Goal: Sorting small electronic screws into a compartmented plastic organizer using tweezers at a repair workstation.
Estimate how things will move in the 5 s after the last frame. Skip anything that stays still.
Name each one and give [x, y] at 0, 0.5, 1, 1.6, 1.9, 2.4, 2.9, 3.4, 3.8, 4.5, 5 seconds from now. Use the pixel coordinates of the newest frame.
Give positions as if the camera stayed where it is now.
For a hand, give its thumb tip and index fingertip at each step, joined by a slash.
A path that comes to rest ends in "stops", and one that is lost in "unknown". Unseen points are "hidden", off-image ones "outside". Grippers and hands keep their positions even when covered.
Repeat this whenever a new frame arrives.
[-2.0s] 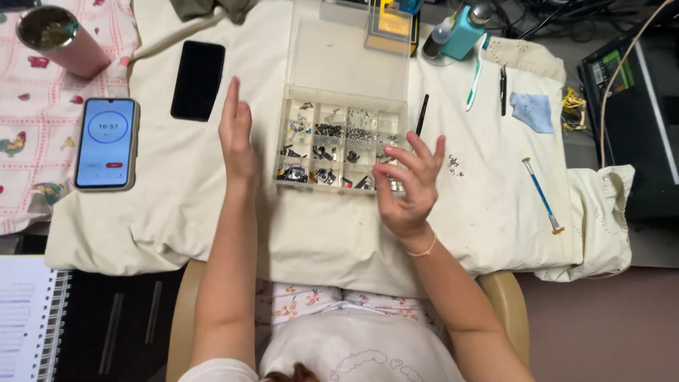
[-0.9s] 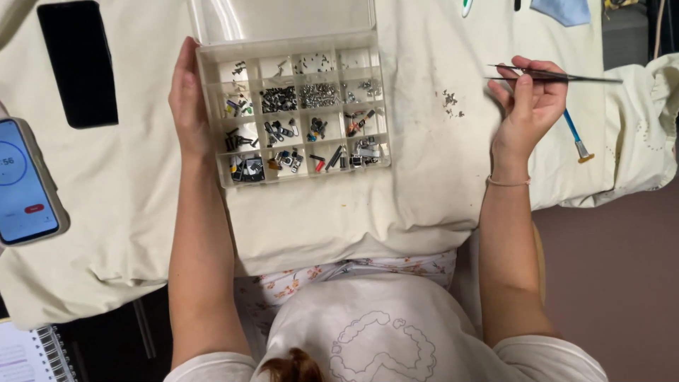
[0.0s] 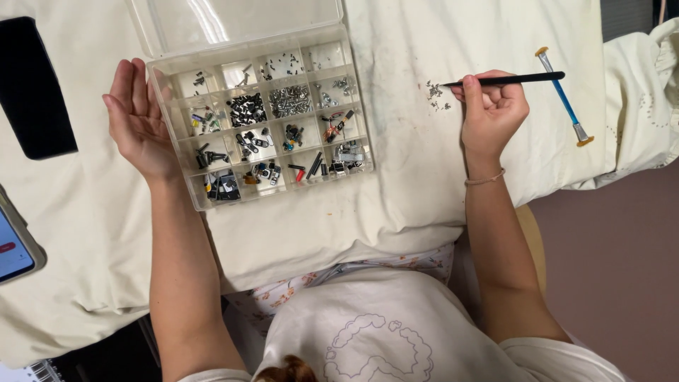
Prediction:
black tweezers: [502, 80] [503, 79] outside [500, 36] [504, 86] [517, 87] [571, 49] [515, 108] [495, 95] [467, 63] [491, 80]
pile of tiny screws: [435, 94] [435, 94] [435, 94] [435, 94] [435, 94] [435, 94] [435, 94] [435, 94] [437, 98] [422, 75] [419, 69]
left hand: [105, 101]/[124, 65] [95, 35]/[120, 26] [144, 43]/[121, 11] [155, 47]/[126, 11] [149, 44]/[125, 11] [148, 47]/[124, 13] [456, 203]/[470, 172] [458, 205]/[471, 160] [454, 208]/[474, 174] stops
right hand: [470, 76]/[476, 80] [477, 77]/[482, 81] [381, 17]/[389, 23] [486, 49]/[492, 53] [479, 87]/[482, 90] [489, 90]/[491, 94] [524, 79]/[510, 80] [489, 107]/[479, 104] [470, 95]/[469, 100] [446, 65]/[443, 71] [465, 83]/[464, 84]

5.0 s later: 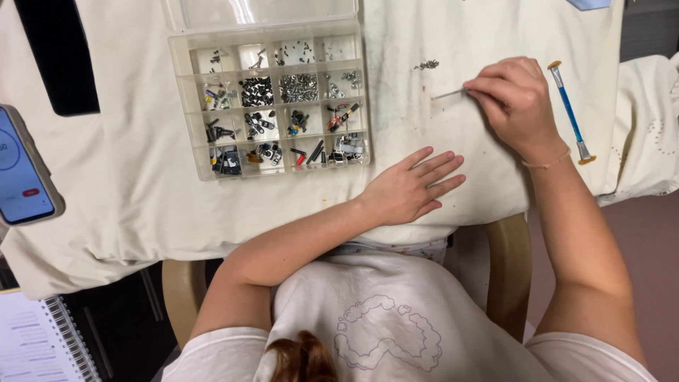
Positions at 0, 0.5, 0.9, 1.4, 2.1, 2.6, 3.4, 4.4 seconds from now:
black tweezers: [484, 85] [466, 77] [469, 69] [466, 73] [491, 55] [507, 62] [497, 60] [410, 25]
left hand: [441, 206]/[465, 178] [441, 207]/[463, 180] [441, 209]/[462, 182] [439, 208]/[460, 180] [434, 219]/[456, 179] [423, 204]/[442, 155] [421, 201]/[439, 154] [418, 206]/[431, 163]
right hand: [468, 85]/[467, 87] [452, 75]/[451, 78] [457, 68]/[455, 67] [453, 69]/[452, 73] [475, 55]/[484, 51] [474, 48]/[487, 50] [467, 50]/[462, 57] [373, 18]/[373, 10]

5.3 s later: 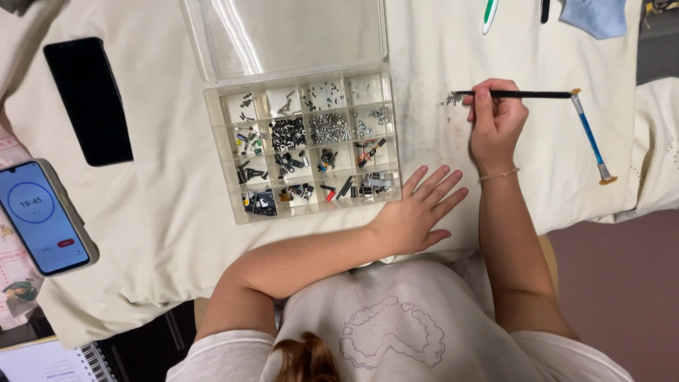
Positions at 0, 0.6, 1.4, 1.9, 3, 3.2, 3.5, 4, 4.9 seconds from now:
black tweezers: [511, 94] [463, 84] [530, 96] [519, 96] [446, 83] [525, 89] [515, 98] [521, 104] [523, 108]
right hand: [482, 85]/[477, 90] [427, 79]/[422, 85] [499, 89]/[498, 93] [489, 90]/[486, 90] [408, 83]/[406, 76] [493, 81]/[490, 82] [485, 93]/[479, 96] [493, 97]/[488, 100] [497, 101]/[491, 104]

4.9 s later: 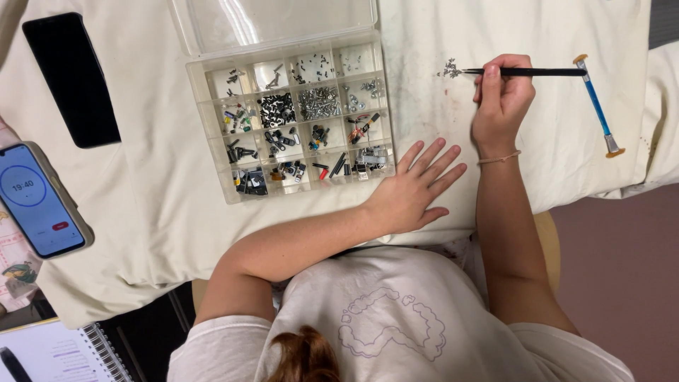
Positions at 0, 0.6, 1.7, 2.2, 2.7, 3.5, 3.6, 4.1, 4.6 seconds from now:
black tweezers: [523, 72] [537, 53] [530, 44] [529, 45] [528, 42] [531, 50] [524, 49] [518, 49] [514, 34]
left hand: [449, 213]/[465, 167] [448, 214]/[465, 166] [454, 201]/[469, 183] [452, 202]/[465, 188] [462, 225]/[445, 212] [451, 222]/[468, 173] stops
right hand: [496, 65]/[489, 69] [513, 44]/[502, 54] [501, 40]/[498, 45] [498, 43]/[495, 44] [503, 33]/[499, 37] [502, 44]/[505, 46] [496, 45]/[497, 45] [491, 45]/[491, 47] [497, 24]/[497, 26]

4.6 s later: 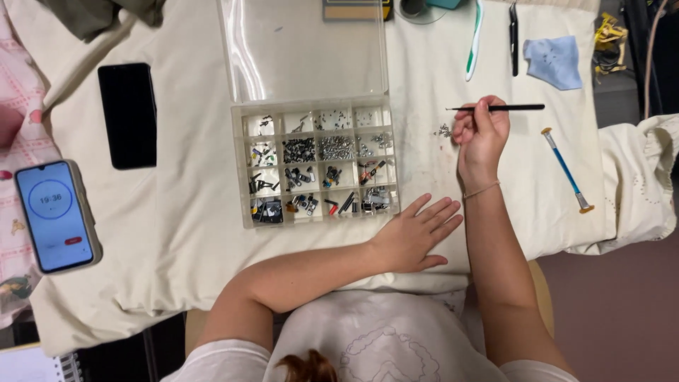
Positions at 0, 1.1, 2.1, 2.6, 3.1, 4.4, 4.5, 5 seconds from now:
black tweezers: [498, 108] [506, 120] [482, 100] [507, 128] [506, 129] [520, 126] [514, 119] [463, 102]
right hand: [484, 100]/[484, 102] [483, 116]/[486, 116] [448, 95]/[450, 95] [483, 123]/[480, 126] [482, 124]/[480, 125] [501, 118]/[497, 121] [494, 110]/[490, 114] [430, 97]/[432, 96]

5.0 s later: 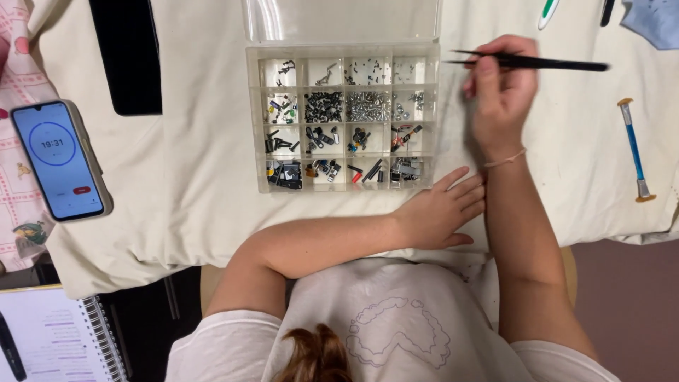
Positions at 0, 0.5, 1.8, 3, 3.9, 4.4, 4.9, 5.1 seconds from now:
black tweezers: [528, 63] [579, 92] [581, 90] [501, 56] [569, 93] [583, 91] [507, 70] [594, 80]
left hand: [471, 244]/[486, 203] [475, 243]/[499, 196] [475, 243]/[499, 196] [473, 246]/[482, 201] [474, 244]/[499, 196] [472, 245]/[497, 197] [473, 247]/[484, 203] [472, 244]/[498, 197]
right hand: [485, 54]/[488, 52] [551, 81]/[552, 84] [555, 80]/[558, 81] [460, 54]/[467, 49] [540, 85]/[539, 88] [566, 79]/[561, 83] [465, 61]/[470, 58] [565, 65]/[563, 69]

